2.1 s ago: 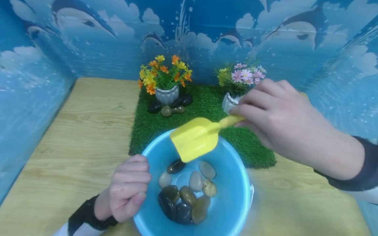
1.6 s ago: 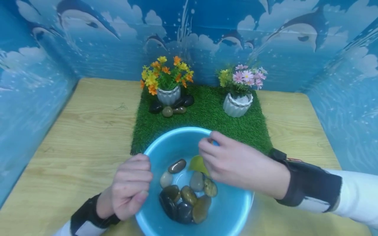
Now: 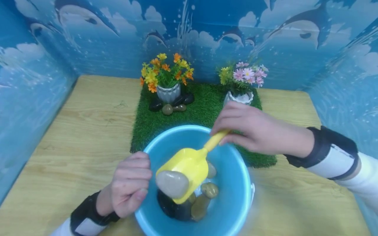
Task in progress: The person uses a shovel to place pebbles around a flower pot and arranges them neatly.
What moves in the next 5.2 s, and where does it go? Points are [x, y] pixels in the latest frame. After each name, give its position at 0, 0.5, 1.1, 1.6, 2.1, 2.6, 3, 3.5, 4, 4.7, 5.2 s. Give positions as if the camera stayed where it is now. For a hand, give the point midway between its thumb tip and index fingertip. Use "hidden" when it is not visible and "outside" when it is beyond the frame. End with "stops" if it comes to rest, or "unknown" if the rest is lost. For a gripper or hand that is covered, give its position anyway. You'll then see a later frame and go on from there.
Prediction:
yellow toy shovel: [192, 164] [200, 101] [184, 104] [182, 102] [202, 104] [201, 154] [202, 166] [203, 180] [189, 192] [202, 126] [214, 93]
gray oval pebble: [173, 184] [182, 99] [168, 98] [166, 103] stops
off-white oval pebble: [211, 170] [211, 170] [211, 170] [211, 170] [211, 170] [211, 170] [204, 182] [198, 194] [175, 216] [180, 133] [198, 91]
right hand: [213, 140] [222, 96] [198, 103] [203, 104] [228, 103] [217, 140] [204, 160] [206, 163] [201, 168] [225, 115] [234, 91]

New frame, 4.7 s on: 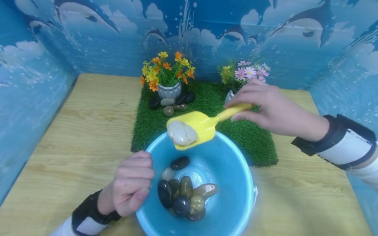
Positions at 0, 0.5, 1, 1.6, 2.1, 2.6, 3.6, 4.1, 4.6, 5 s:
yellow toy shovel: [204, 126] [216, 92] [205, 87] [203, 84] [216, 70] [191, 151] [195, 188] [191, 195] [198, 181] [213, 119]
off-white oval pebble: [182, 133] [200, 90] [192, 89] [188, 90] stops
olive-brown oval pebble: [186, 187] [186, 187] [186, 187] [186, 187] [186, 187] [186, 187] [187, 204] [184, 221] [179, 206] [193, 124]
right hand: [227, 115] [236, 90] [221, 83] [223, 78] [244, 56] [225, 134] [207, 166] [205, 167] [220, 157] [241, 110]

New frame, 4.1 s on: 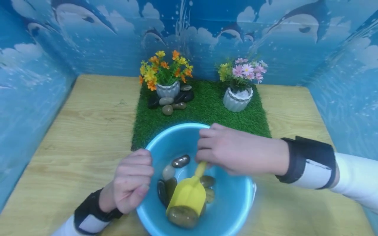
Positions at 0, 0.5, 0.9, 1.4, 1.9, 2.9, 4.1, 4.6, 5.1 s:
yellow toy shovel: [191, 191] [196, 178] [211, 117] [223, 100] [220, 107] [217, 118] [182, 167] [180, 171] [182, 190]
olive-brown oval pebble: [183, 216] [177, 200] [190, 122] [209, 94] [213, 97] [220, 105] stops
long black pebble: [162, 193] [162, 193] [162, 193] [162, 193] [162, 193] [162, 193] [162, 193] [162, 193] [165, 205]
right hand: [204, 164] [219, 154] [239, 107] [244, 102] [238, 115] [247, 120] [204, 155] [202, 156] [202, 169]

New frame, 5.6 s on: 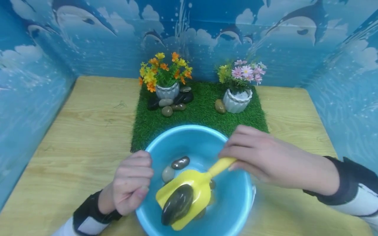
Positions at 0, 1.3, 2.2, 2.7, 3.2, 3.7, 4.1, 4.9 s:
yellow toy shovel: [196, 186] [241, 119] [228, 125] [197, 163] [199, 186] [197, 188] [194, 187] [193, 183]
long black pebble: [178, 204] hidden hidden [232, 116] stops
large flat tan pebble: [201, 184] [201, 184] [201, 184] [201, 184] [190, 200] [191, 203] [190, 204] [178, 203]
yellow speckled pebble: [206, 197] [206, 197] [206, 197] [206, 197] [201, 208] [199, 213] [194, 217] [175, 224]
right hand: [222, 164] [265, 121] [260, 116] [210, 148] [205, 163] [204, 165] [203, 166] [210, 157]

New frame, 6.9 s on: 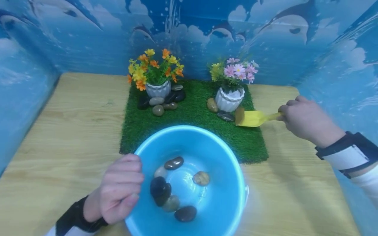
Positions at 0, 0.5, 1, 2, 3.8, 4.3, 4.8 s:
yellow toy shovel: [257, 118] [228, 137] [188, 163] [174, 190] [265, 113] [230, 138] [185, 171]
rounded blue-black pebble: [158, 187] [158, 187] [158, 187] [155, 201] [236, 112] stops

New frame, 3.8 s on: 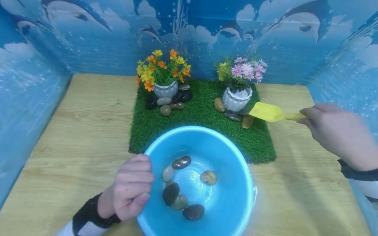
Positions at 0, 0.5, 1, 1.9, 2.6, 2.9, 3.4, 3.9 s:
yellow toy shovel: [273, 113] [237, 139] [192, 171] [180, 184] [195, 190] [221, 164] [267, 121] [267, 120]
dark olive flat pebble: [171, 193] [171, 193] [171, 193] [168, 194] [174, 202] [199, 168] [253, 114] [253, 113]

